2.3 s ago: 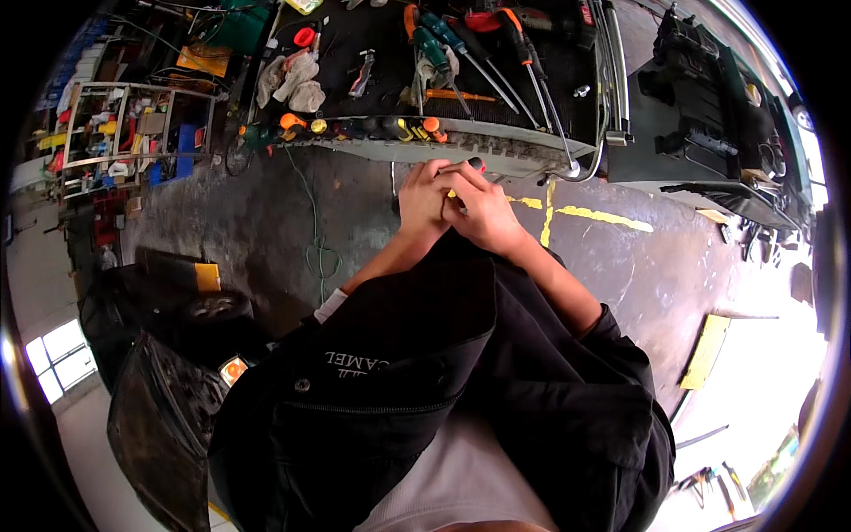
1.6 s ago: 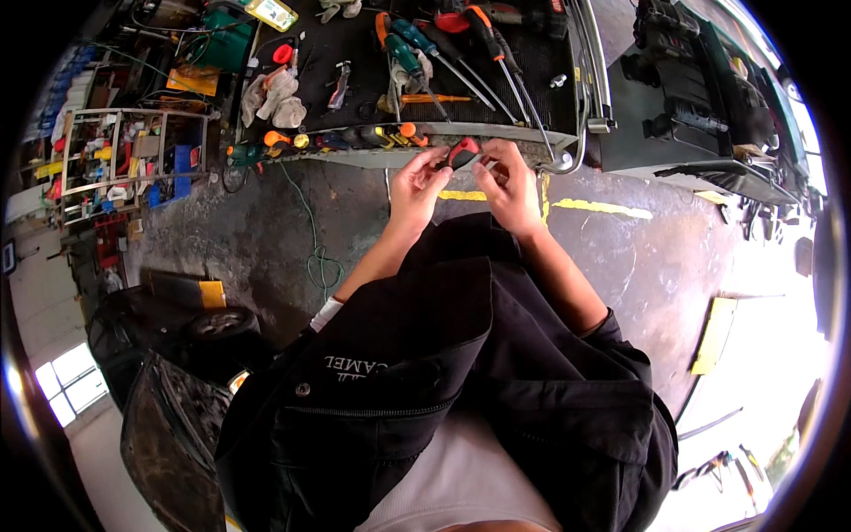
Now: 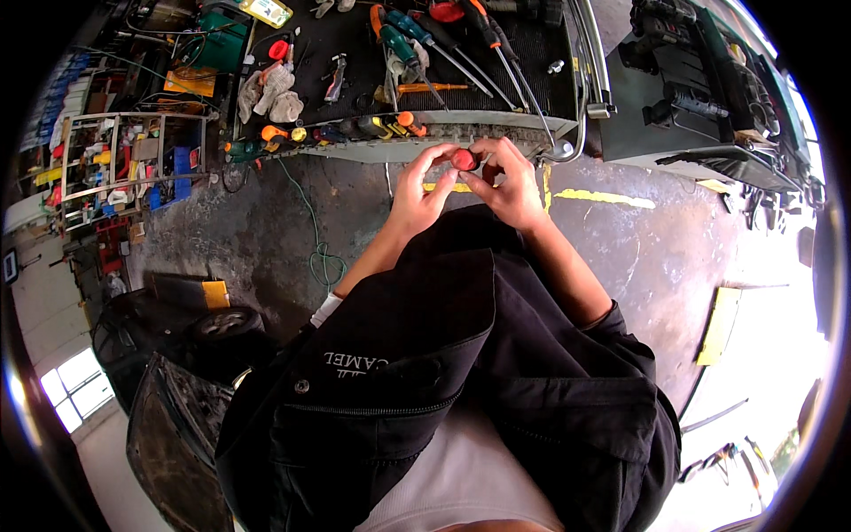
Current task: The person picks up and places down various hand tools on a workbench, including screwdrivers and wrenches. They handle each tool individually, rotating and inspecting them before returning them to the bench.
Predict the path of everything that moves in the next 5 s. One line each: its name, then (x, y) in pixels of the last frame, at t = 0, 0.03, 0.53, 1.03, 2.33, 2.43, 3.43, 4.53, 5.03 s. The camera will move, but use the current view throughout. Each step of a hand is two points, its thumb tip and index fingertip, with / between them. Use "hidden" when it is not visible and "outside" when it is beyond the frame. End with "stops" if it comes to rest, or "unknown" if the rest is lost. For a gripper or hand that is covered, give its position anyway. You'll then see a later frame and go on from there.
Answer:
red and black screwdriver: (467, 160) (467, 160) (464, 160) (443, 140) (422, 128) (421, 124) (428, 125) stops
left hand: (456, 173)/(455, 148) (456, 173)/(455, 148) (459, 170)/(456, 147) (414, 140)/(424, 125) (427, 142)/(422, 118) (428, 136)/(423, 112) (429, 139)/(430, 112) (427, 130)/(422, 112) (370, 85)/(368, 69)
right hand: (465, 177)/(473, 151) (465, 177)/(473, 151) (467, 173)/(469, 146) (485, 150)/(486, 146) (473, 174)/(471, 166) (475, 174)/(472, 166) (472, 177)/(471, 168) (471, 179)/(467, 169) (432, 148)/(430, 139)

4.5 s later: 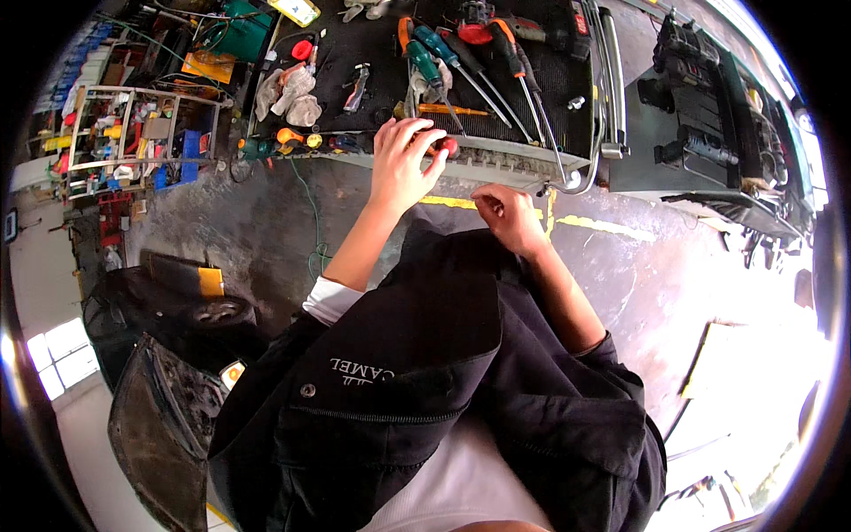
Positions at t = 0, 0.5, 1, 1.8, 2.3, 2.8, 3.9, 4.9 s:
orange-handled screwdriver: (406, 50) (406, 50) (406, 50) (403, 45) (358, 56) (437, 111) (491, 191) (458, 208)
left hand: (442, 152)/(440, 134) (391, 99)/(391, 82) (409, 70)/(413, 18) (419, 61)/(411, 6) (394, 75)/(362, 9) (459, 128)/(435, 51) (483, 192)/(486, 153) (475, 189)/(466, 152)
right hand: (481, 204)/(477, 194) (447, 171)/(445, 162) (431, 127)/(434, 124) (427, 121)/(434, 120) (426, 135)/(438, 133) (494, 149)/(499, 130) (492, 204)/(493, 170) (467, 215)/(463, 187)

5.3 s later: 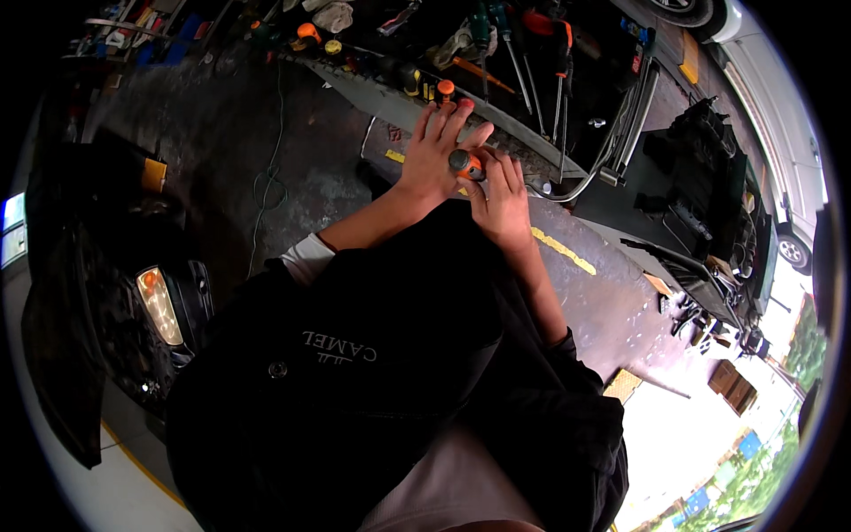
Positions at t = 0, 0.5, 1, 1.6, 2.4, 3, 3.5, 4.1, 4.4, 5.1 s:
orange-handled screwdriver: (467, 165) (460, 164) (457, 162) (454, 159) (455, 162) (513, 151) (547, 155) (552, 157) stops
left hand: (477, 155)/(491, 124) (479, 157)/(490, 125) (471, 162)/(478, 130) (463, 157)/(469, 126) (476, 156)/(480, 127) (456, 164)/(461, 144) (448, 174)/(442, 162) (448, 172)/(445, 160) (442, 169)/(455, 155) (455, 165)/(457, 154)
right hand: (463, 178)/(474, 150) (462, 179)/(473, 149) (454, 177)/(465, 151) (449, 174)/(458, 147) (455, 176)/(463, 148) (503, 156)/(512, 139) (560, 158)/(571, 138) (565, 160)/(575, 141) (575, 162)/(585, 144) (565, 167)/(580, 148)

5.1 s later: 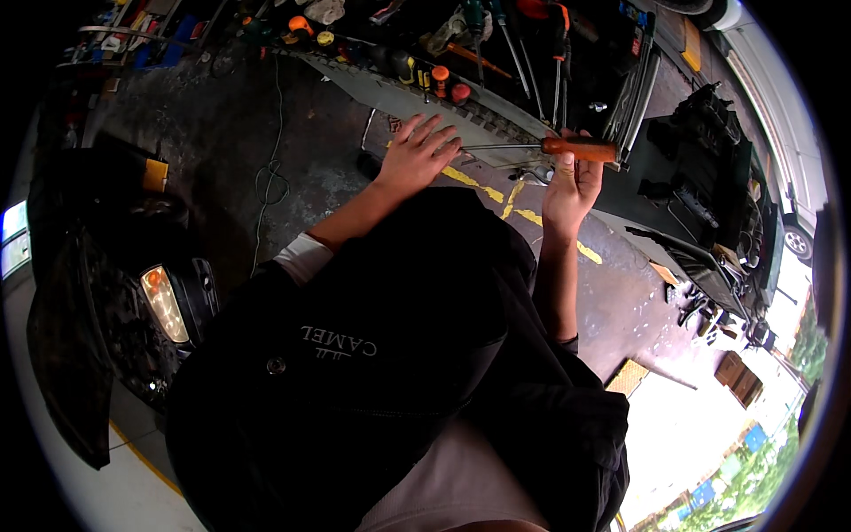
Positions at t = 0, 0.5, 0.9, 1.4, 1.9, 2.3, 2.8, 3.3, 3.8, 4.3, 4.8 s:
orange-handled screwdriver: (555, 146) (560, 148) (549, 136) (537, 98) (503, 82) (488, 87) (487, 87) (484, 91) (482, 102) stops
left hand: (453, 153)/(455, 141) (444, 142)/(459, 129) (445, 148)/(459, 129) (461, 143)/(463, 116) (447, 153)/(459, 118) (450, 156)/(464, 122) (456, 159)/(474, 123) (464, 158)/(476, 121) (466, 158)/(478, 122) (445, 158)/(457, 137) (414, 102)/(427, 80)
right hand: (565, 152)/(581, 133) (580, 158)/(607, 137) (584, 143)/(590, 125) (562, 97)/(571, 76) (523, 82)/(531, 48) (506, 90)/(508, 55) (501, 88)/(504, 57) (497, 98)/(503, 63) (494, 114)/(493, 87) (487, 112)/(484, 84) (497, 107)/(499, 99)

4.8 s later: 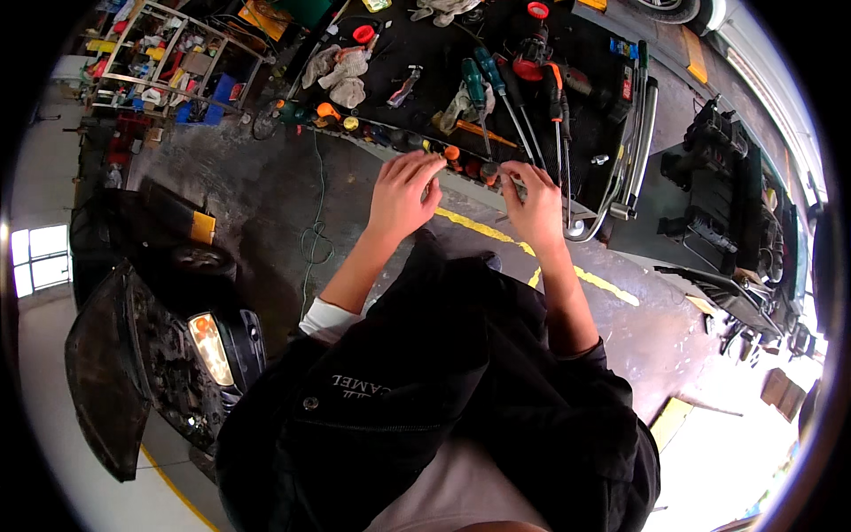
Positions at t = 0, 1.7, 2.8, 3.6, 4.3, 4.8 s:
dark green screwdriver: (475, 88) (480, 93) (528, 182) (537, 184) (526, 179) (508, 182)
left hand: (433, 180)/(442, 159) (487, 124)/(497, 69) (524, 214)/(545, 188) (495, 218)/(502, 212) (505, 207)/(515, 207) (504, 206)/(514, 202)
right hand: (506, 178)/(507, 169) (504, 166)/(510, 160) (527, 211)/(539, 180) (546, 184)/(554, 175) (532, 184)/(540, 165) (518, 191)/(524, 164)

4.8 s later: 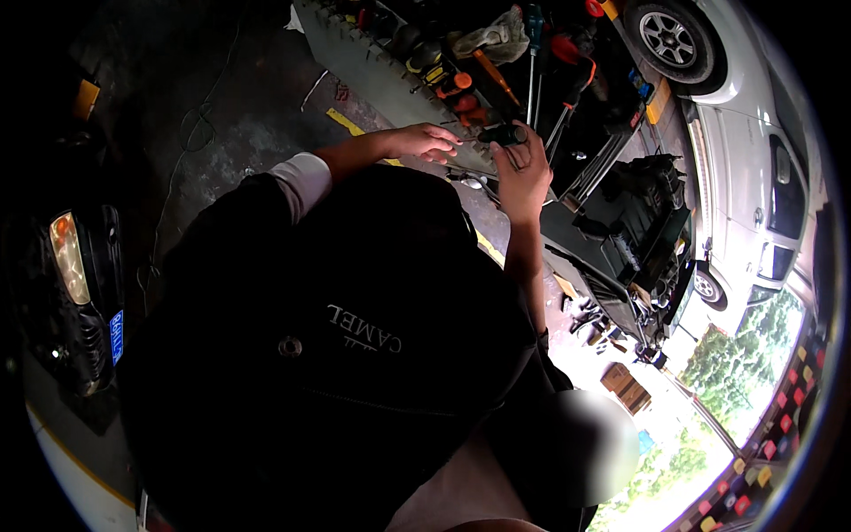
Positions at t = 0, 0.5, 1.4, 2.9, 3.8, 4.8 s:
long teal screwdriver: (535, 43) (535, 43) (535, 43) (533, 43) (538, 64) (495, 100)
left hand: (451, 146)/(458, 145) (452, 142)/(465, 141) (450, 150)/(453, 139) (460, 87)/(457, 96) (482, 128)/(485, 116) (475, 159)/(493, 145)
right hand: (495, 146)/(515, 124) (496, 142)/(521, 124) (491, 144)/(513, 126) (524, 92)/(531, 92) (524, 127)/(523, 123) (485, 172)/(490, 167)

